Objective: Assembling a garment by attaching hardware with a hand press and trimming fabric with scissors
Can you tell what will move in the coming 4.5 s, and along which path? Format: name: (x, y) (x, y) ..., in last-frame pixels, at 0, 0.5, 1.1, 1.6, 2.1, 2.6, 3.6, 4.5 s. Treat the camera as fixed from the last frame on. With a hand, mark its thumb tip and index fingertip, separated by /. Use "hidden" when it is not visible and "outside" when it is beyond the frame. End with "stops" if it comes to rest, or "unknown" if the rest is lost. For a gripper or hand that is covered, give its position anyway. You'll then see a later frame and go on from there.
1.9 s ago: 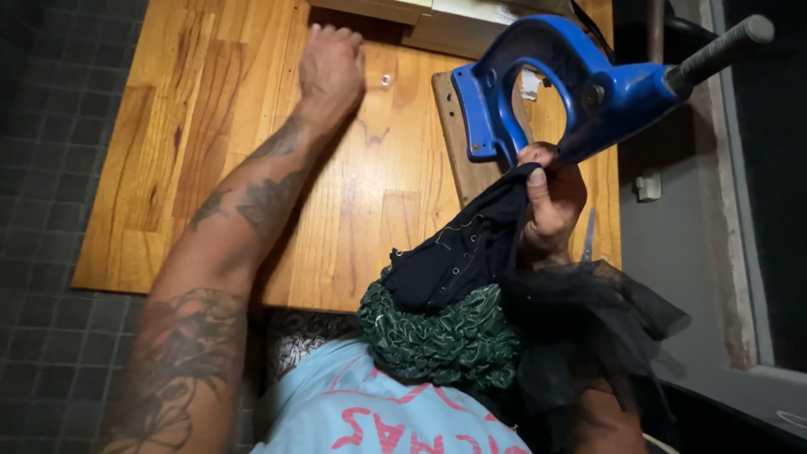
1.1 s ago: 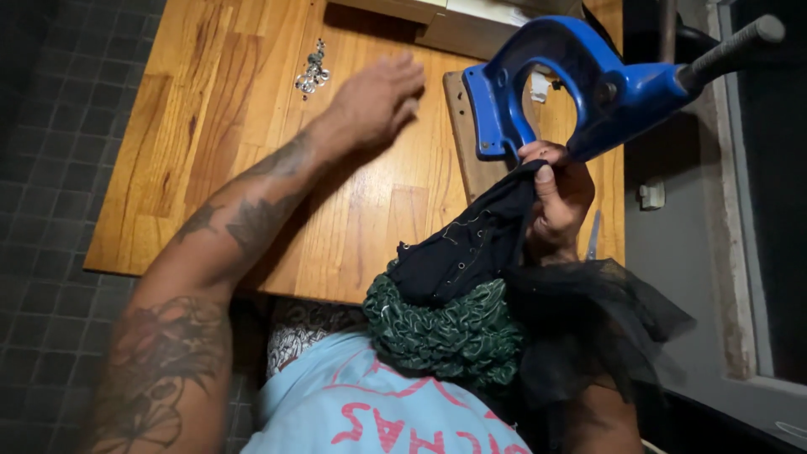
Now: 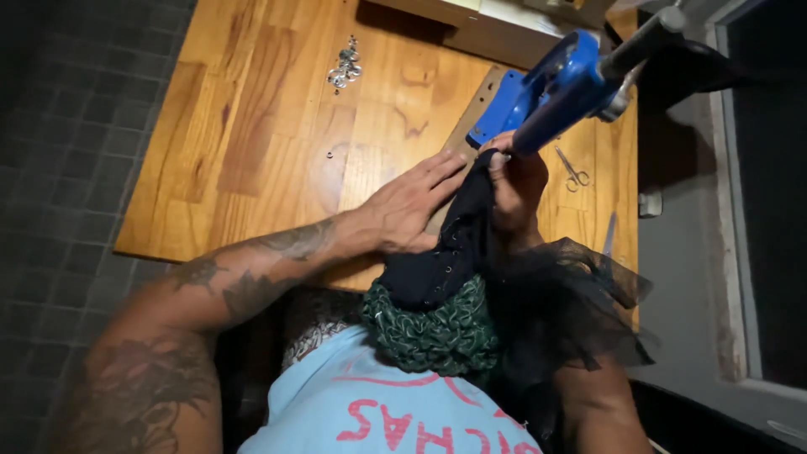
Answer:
blue hand press on wooden base: (530, 107) (437, 97) (378, 70) (375, 67) (375, 73) (373, 85) (380, 95) (381, 95)
black garment with green ruffles and tulle: (469, 288) (431, 290) (401, 273) (401, 268) (411, 286) stops
left hand: (452, 241)/(471, 171) (371, 260)/(395, 177) (358, 214)/(358, 151) (352, 205)/(359, 137) (348, 146)/(356, 116) (360, 152)/(359, 121) (392, 167)/(346, 98) (381, 167)/(349, 91)
right hand: (494, 150)/(492, 150) (413, 155)/(415, 152) (369, 117)/(368, 119) (366, 117)/(368, 118) (366, 124)/(362, 123) (406, 118)/(421, 122) (392, 130)/(393, 120) (395, 115)/(393, 104)

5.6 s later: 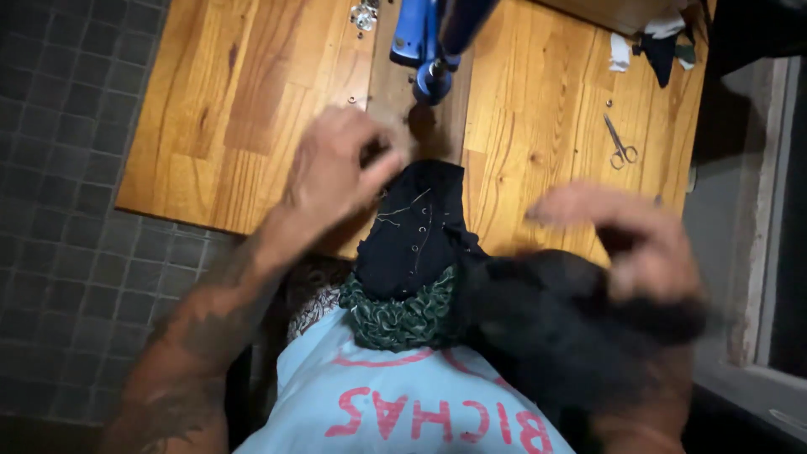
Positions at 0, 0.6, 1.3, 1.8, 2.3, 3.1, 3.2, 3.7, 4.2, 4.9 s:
black garment with green ruffles and tulle: (454, 277) (473, 287) (469, 292) (482, 285) (496, 263) (488, 290) (478, 276) (470, 255) (441, 247) (456, 259)
left hand: (408, 153)/(392, 129) (404, 186)/(402, 174) (405, 167)/(393, 151) (383, 122)/(375, 108) (341, 111)/(336, 104) (402, 214)/(407, 167) (352, 202)/(367, 144) (287, 134)/(264, 126) (139, 123)/(160, 92) (253, 181)/(252, 163)
right hand: (601, 265)/(550, 224) (632, 305)/(607, 304) outside/(581, 416) (635, 418)/(600, 368) (786, 330)/(736, 321) (562, 196)/(544, 175) (598, 164)/(579, 144) (611, 141)/(617, 133) (562, 193)/(564, 176) (523, 152)/(523, 142)

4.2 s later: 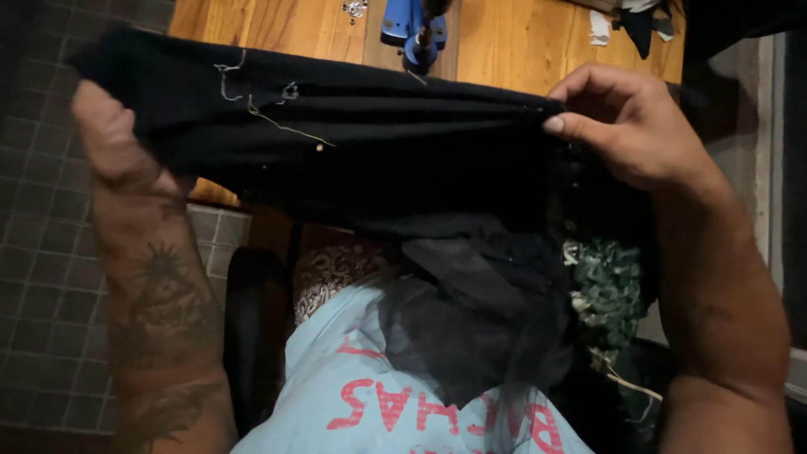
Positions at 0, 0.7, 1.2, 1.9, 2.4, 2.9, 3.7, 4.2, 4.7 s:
black garment with green ruffles and tulle: (435, 208) (447, 220) (455, 226) (471, 226) (478, 232) (481, 237) (468, 239) (455, 232) (451, 237)
left hand: (144, 82)/(163, 54) (252, 147)/(250, 129) (434, 145)/(428, 97) (432, 71)/(403, 112) (437, 92)/(422, 123) (428, 152)/(422, 128) (416, 119)/(417, 118) (412, 117)/(417, 105) (391, 126)/(401, 122)
right hand: (544, 133)/(544, 117) (505, 97)/(504, 88) (485, 102)/(489, 118) (512, 101)/(518, 131) (506, 158)/(507, 140) (520, 128)/(508, 121) (466, 186)/(460, 127) (472, 101)/(461, 101) (473, 138)/(465, 130)

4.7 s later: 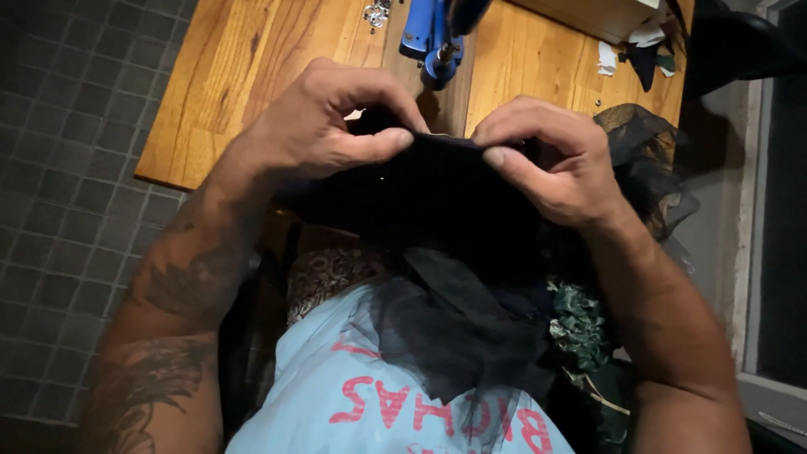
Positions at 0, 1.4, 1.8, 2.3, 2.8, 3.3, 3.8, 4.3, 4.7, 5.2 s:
black garment with green ruffles and tulle: (460, 246) (462, 238) (462, 236) (462, 232) (437, 224) (429, 221) (423, 215) (441, 224) (440, 225) (446, 205)
left hand: (411, 134)/(421, 131) (418, 115)/(417, 109) (416, 131)/(410, 114) (327, 124)/(336, 101) (269, 80)/(259, 67) (255, 89)/(256, 80) (205, 45)/(204, 59) (343, 94)/(347, 74) (440, 111)/(449, 98) (437, 62)/(431, 69)
right hand: (488, 152)/(481, 144) (480, 132)/(481, 125) (483, 127)/(483, 119) (508, 108)/(503, 106) (525, 101)/(524, 98) (526, 99)/(526, 101) (478, 113)/(480, 109) (445, 115)/(450, 116) (441, 122)/(443, 112) (463, 87)/(460, 82)

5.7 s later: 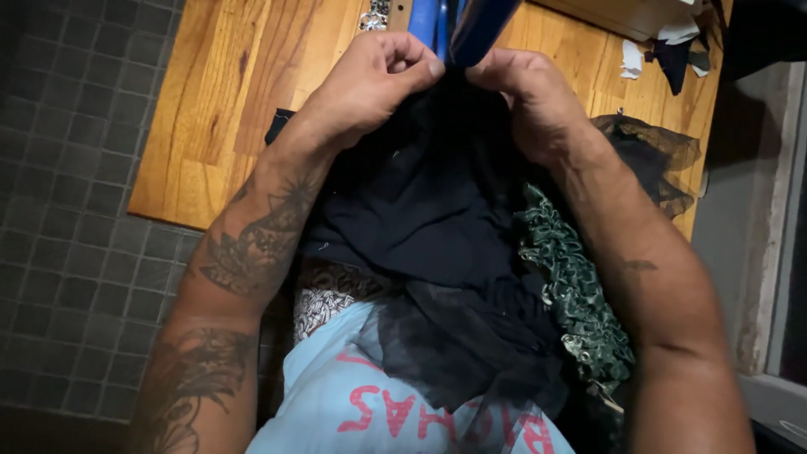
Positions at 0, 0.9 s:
left hand: (442, 62)/(433, 79) (429, 74)/(448, 56)
right hand: (469, 79)/(467, 77) (461, 95)/(469, 106)

